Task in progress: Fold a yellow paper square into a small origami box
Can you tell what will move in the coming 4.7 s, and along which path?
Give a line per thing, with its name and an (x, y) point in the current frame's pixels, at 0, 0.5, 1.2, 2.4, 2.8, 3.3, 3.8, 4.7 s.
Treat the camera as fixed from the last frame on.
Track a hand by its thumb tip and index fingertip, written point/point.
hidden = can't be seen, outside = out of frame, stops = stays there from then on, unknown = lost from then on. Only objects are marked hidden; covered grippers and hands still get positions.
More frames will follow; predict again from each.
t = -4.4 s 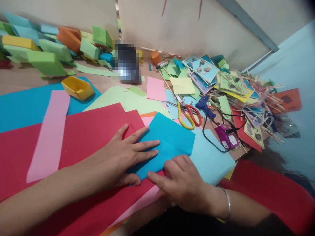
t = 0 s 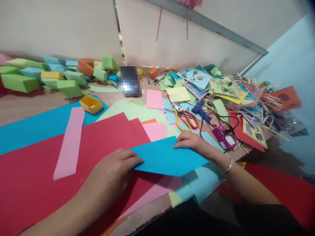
folded blue paper sheet: (168, 157) (159, 138) (154, 138) (147, 143) (145, 135) (144, 134) (145, 134) (147, 136)
slim metal craft knife: hidden hidden hidden hidden hidden hidden (174, 112) (173, 146)
yellow-handled scissors: (181, 118) (181, 118) (181, 118) (181, 118) (181, 118) (181, 118) (176, 100) (182, 104)
red-handled scissors: (190, 118) (190, 118) (190, 118) (190, 118) (190, 118) (183, 113) (184, 100) (188, 102)
left hand: (123, 165)/(142, 161) (125, 155)/(126, 155) (125, 156)/(137, 157) (139, 181)/(140, 169) (149, 180)/(159, 151) (149, 179)/(159, 152) (149, 178)/(159, 152) (138, 151)/(144, 140)

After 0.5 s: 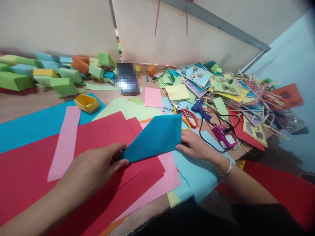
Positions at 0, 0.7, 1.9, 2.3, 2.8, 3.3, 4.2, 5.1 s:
folded blue paper sheet: (157, 138) (153, 137) (146, 142) (143, 134) (143, 134) (144, 134) (145, 136) (145, 137)
slim metal craft knife: hidden hidden hidden hidden hidden (173, 110) (172, 146) (184, 143)
yellow-handled scissors: (180, 113) (180, 113) (180, 113) (180, 113) (180, 113) (175, 98) (181, 102) (181, 102)
red-handled scissors: (189, 117) (189, 117) (189, 117) (189, 117) (181, 112) (183, 99) (187, 101) (187, 101)
left hand: (122, 155)/(124, 155) (122, 156)/(135, 157) (137, 182)/(138, 170) (148, 181)/(157, 151) (148, 180)/(157, 152) (147, 178)/(157, 152) (136, 151)/(142, 139) (135, 150)/(135, 133)

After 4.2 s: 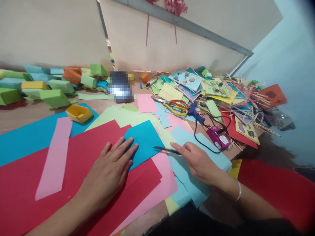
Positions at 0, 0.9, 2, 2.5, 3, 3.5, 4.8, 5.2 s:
folded blue paper sheet: (141, 142) (141, 144) (144, 189) (143, 180) (140, 157) (143, 146) (149, 140) (149, 140)
slim metal craft knife: (168, 151) (180, 146) (182, 144) (188, 145) (178, 152) (175, 156) (178, 150) (177, 151)
left hand: (132, 159)/(138, 146) (130, 158)/(130, 140) (118, 167)/(121, 170) (118, 159)/(121, 164) (116, 155)/(121, 153) (144, 174)/(156, 157) (157, 157)/(164, 149) (158, 158)/(166, 150)
right hand: (188, 153)/(173, 145) (194, 156)/(182, 147) (196, 148)/(185, 142) (202, 150)/(193, 142) (192, 151)/(180, 149) (187, 153)/(177, 154) (188, 148)/(179, 149) (187, 150)/(178, 151)

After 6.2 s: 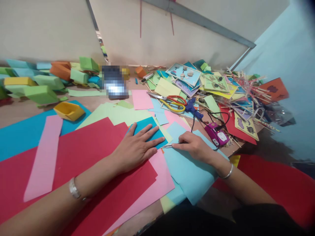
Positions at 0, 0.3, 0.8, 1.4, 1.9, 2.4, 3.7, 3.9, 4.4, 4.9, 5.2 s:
slim metal craft knife: (169, 146) (165, 149) (168, 142) (169, 144) (164, 146) (162, 148) (150, 156) (150, 157) (137, 165) (127, 185) (166, 129)
left hand: (158, 148)/(164, 139) (158, 146)/(165, 138) (145, 151)/(152, 136) (148, 149)/(155, 134) (149, 148)/(154, 131) (150, 149)/(153, 132) (149, 146)/(154, 133) (149, 146)/(154, 133) (149, 146)/(154, 132) (149, 146)/(154, 133) (144, 137)/(149, 125)
right hand: (179, 147)/(171, 147) (173, 150)/(167, 150) (179, 141)/(171, 142) (177, 144)/(170, 144) (172, 144)/(166, 145) (170, 148)/(164, 148) (157, 157)/(152, 157) (159, 158)/(154, 159) (144, 167)/(141, 166) (136, 180)/(137, 178) (174, 138)/(165, 134)

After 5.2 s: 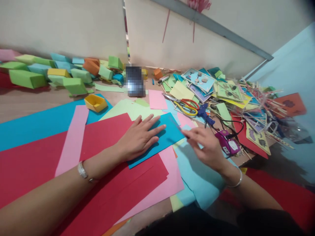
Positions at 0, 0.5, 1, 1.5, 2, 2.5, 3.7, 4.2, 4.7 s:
folded blue paper sheet: (161, 134) (159, 135) (174, 124) (171, 113) (175, 109) (161, 121) (157, 132) (159, 139) (161, 144)
left hand: (158, 135)/(163, 125) (151, 142)/(151, 119) (159, 139)/(163, 140) (155, 124)/(148, 125) (161, 136)/(153, 143) (159, 123)/(149, 131) (153, 126)/(146, 121) (148, 124)/(147, 122) (157, 134)/(155, 131)
right hand: (188, 140)/(179, 135) (178, 140)/(176, 140) (166, 154)/(157, 146) (170, 124)/(168, 122) (177, 117)/(174, 118) (172, 122)/(174, 130) (179, 127)/(178, 123) (185, 122)/(178, 124) (176, 130)/(166, 119)

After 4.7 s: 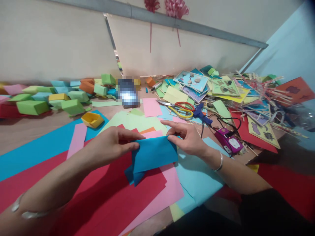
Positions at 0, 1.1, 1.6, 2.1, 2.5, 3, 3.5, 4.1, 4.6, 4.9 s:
folded blue paper sheet: (154, 153) (143, 167) (140, 159) (135, 158) (133, 157) (138, 153) (137, 155) stops
slim metal craft knife: hidden hidden (198, 146) (190, 136) (191, 132) (170, 142) (169, 148) (168, 151) stops
left hand: (147, 144)/(146, 141) (137, 144)/(136, 150) (140, 127)/(140, 124) unknown
right hand: (167, 137)/(157, 127) (161, 148)/(170, 154) (166, 157)/(178, 173) (189, 147)/(186, 138) (203, 138)/(196, 135) (181, 139)/(175, 143) (181, 143)/(173, 146) (173, 154)/(170, 152) (171, 153)/(177, 153) (171, 152)/(176, 154)

